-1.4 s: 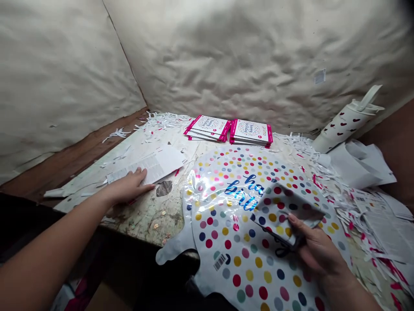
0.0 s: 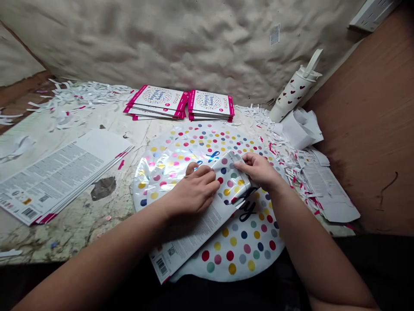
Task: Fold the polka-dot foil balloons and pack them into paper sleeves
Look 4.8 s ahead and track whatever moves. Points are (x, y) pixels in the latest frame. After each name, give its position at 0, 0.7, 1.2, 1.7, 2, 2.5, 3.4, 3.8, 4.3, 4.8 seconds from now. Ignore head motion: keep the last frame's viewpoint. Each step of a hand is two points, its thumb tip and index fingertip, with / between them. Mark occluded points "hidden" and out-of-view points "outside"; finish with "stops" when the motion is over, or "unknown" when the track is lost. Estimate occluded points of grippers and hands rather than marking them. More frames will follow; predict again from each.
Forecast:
polka-dot foil birthday balloon: (231, 179) (227, 166) (229, 169) hidden hidden hidden hidden hidden hidden hidden
white and pink paper sleeve: (192, 232) (218, 198) (233, 181) (224, 201) (231, 218) (232, 217) (236, 200) (235, 197) (225, 176) (214, 184)
left hand: (214, 195)/(214, 194) (210, 181)/(215, 176) (218, 196)/(206, 148) (210, 190)/(207, 174) (210, 192)/(207, 205) (218, 196)/(216, 211) (220, 188)/(217, 198) (217, 186)/(214, 200) (193, 196)/(190, 168) (204, 219)/(212, 213)
right hand: (231, 168)/(234, 168) (240, 181)/(242, 152) (238, 197)/(244, 163) (252, 178)/(251, 162) (242, 169)/(235, 170) (226, 186)/(216, 187) (269, 163)/(266, 160) (283, 158)/(278, 156) (247, 189)/(228, 177) (224, 223)/(215, 216)

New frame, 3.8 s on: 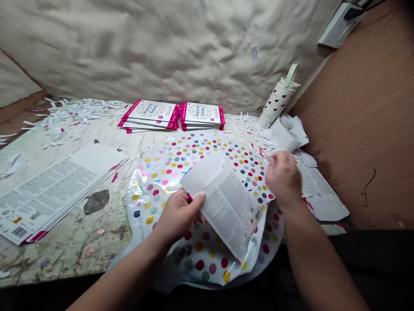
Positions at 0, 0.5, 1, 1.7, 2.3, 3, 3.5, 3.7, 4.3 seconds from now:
white and pink paper sleeve: (223, 203) (216, 183) (205, 192) (205, 182) (195, 180) (192, 169) (227, 193) (161, 109) (154, 110)
polka-dot foil birthday balloon: (210, 203) (210, 203) (210, 203) (210, 203) (210, 203) (215, 191) (208, 180) (209, 184) (213, 188)
left hand: (207, 194)/(205, 208) (185, 204)/(178, 179) (196, 227)/(205, 220) (194, 203)/(194, 200) (195, 200)/(196, 201) (181, 198)/(175, 184) (170, 187)/(182, 177) (129, 125)/(134, 114) (213, 207)/(214, 186)
right hand: (269, 163)/(264, 162) (238, 195)/(219, 184) (216, 230)/(207, 224) (220, 217)/(206, 203) (212, 214)/(205, 200) (237, 197)/(238, 191) (230, 200)/(228, 182) (231, 202)/(226, 188) (248, 215)/(240, 205)

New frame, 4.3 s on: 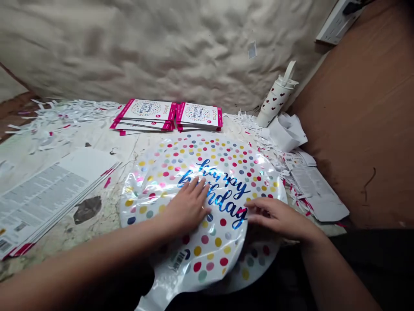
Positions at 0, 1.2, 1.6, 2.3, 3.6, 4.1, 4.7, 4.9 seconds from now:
polka-dot foil birthday balloon: (210, 192) (214, 194) (214, 192) (211, 174) (206, 174) (176, 173) (177, 169) (237, 121)
left hand: (211, 211)/(211, 189) (224, 268)/(226, 267) (161, 289)/(192, 225) (162, 172)/(158, 168) (224, 219)/(215, 188) unknown
right hand: (247, 220)/(239, 208) (267, 228)/(264, 195) (272, 215)/(260, 210) (264, 175)/(270, 184) (265, 170)/(278, 160) (172, 209)/(153, 186) (178, 180)/(174, 181) (243, 129)/(240, 128)

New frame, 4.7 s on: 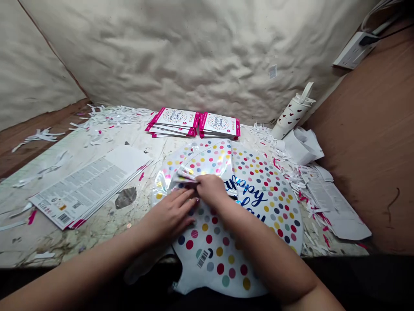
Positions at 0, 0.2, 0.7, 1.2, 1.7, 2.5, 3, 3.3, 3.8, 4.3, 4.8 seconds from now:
polka-dot foil birthday balloon: (206, 168) (267, 132) (227, 211) (228, 204) (233, 189) (234, 201) (236, 228) (238, 200) (237, 203) (234, 205) (269, 203)
white and pink paper sleeve: (89, 184) (89, 184) (89, 184) (89, 184) (89, 184) (89, 184) (89, 184) (89, 184) (89, 184) (89, 184) (109, 183)
left hand: (191, 215)/(193, 202) (197, 221)/(198, 194) (212, 184)/(222, 178) (222, 191)/(226, 174) (235, 217)/(240, 197) (221, 216)/(233, 198) (218, 231)/(230, 229) (230, 194)/(220, 206) (232, 218)/(236, 211) (199, 197)/(201, 194) (108, 187)/(109, 181)
right hand: (203, 179)/(199, 180) (270, 139)/(266, 137) (246, 231)/(237, 231) (264, 239)/(253, 236) (260, 200)/(261, 203) (257, 232)/(252, 212) (251, 234)/(241, 231) (253, 194)/(250, 188) (234, 196)/(226, 184) (241, 209)/(238, 196) (268, 207)/(265, 203)

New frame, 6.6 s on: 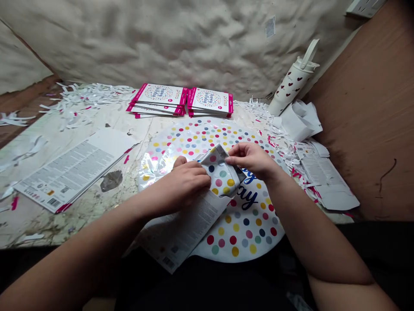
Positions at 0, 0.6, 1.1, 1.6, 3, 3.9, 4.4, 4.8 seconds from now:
polka-dot foil birthday balloon: (221, 173) (206, 154) (221, 152) (222, 155) hidden hidden hidden hidden
white and pink paper sleeve: (184, 223) (189, 190) (224, 143) (221, 158) (228, 207) (228, 205) (227, 190) (219, 181)
left hand: (203, 186)/(207, 191) (201, 166)/(206, 168) (214, 169)/(191, 125) (216, 172)/(187, 116) (222, 195)/(220, 201) (222, 191)/(220, 200) (215, 187)/(215, 194) (192, 187)/(203, 175)
right hand: (220, 164)/(225, 160) (225, 161)/(226, 137) (232, 172)/(238, 148) (233, 177)/(245, 143) (227, 184)/(221, 189) (232, 187)/(223, 186) (279, 160)/(288, 143) (236, 192)/(221, 180)

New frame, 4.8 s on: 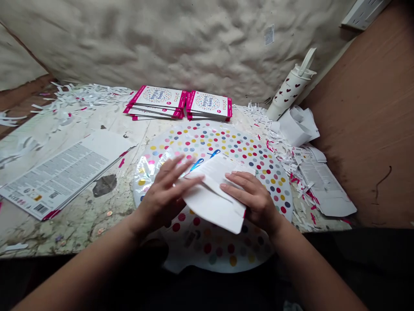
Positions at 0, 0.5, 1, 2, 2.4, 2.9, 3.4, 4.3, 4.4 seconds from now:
white and pink paper sleeve: (218, 190) (220, 184) (226, 173) (214, 185) (221, 141) (154, 93) (161, 98) stops
polka-dot foil birthday balloon: (220, 186) (220, 186) (220, 186) (220, 186) (220, 186) (220, 186) (222, 179) stops
left hand: (190, 194)/(201, 182) (206, 215)/(209, 215) (211, 191)/(210, 191) (194, 184)/(191, 193) (203, 175)/(211, 160) (159, 106)/(164, 99) (218, 246)/(219, 242) (169, 214)/(187, 209) (156, 210)/(174, 192)
right hand: (235, 200)/(220, 188) (229, 224)/(221, 216) (231, 207)/(220, 192) (234, 179)/(227, 179) (251, 166)/(247, 151) (254, 184)/(250, 172) (263, 246)/(241, 229) (242, 216)/(231, 216) (246, 217)/(234, 215)

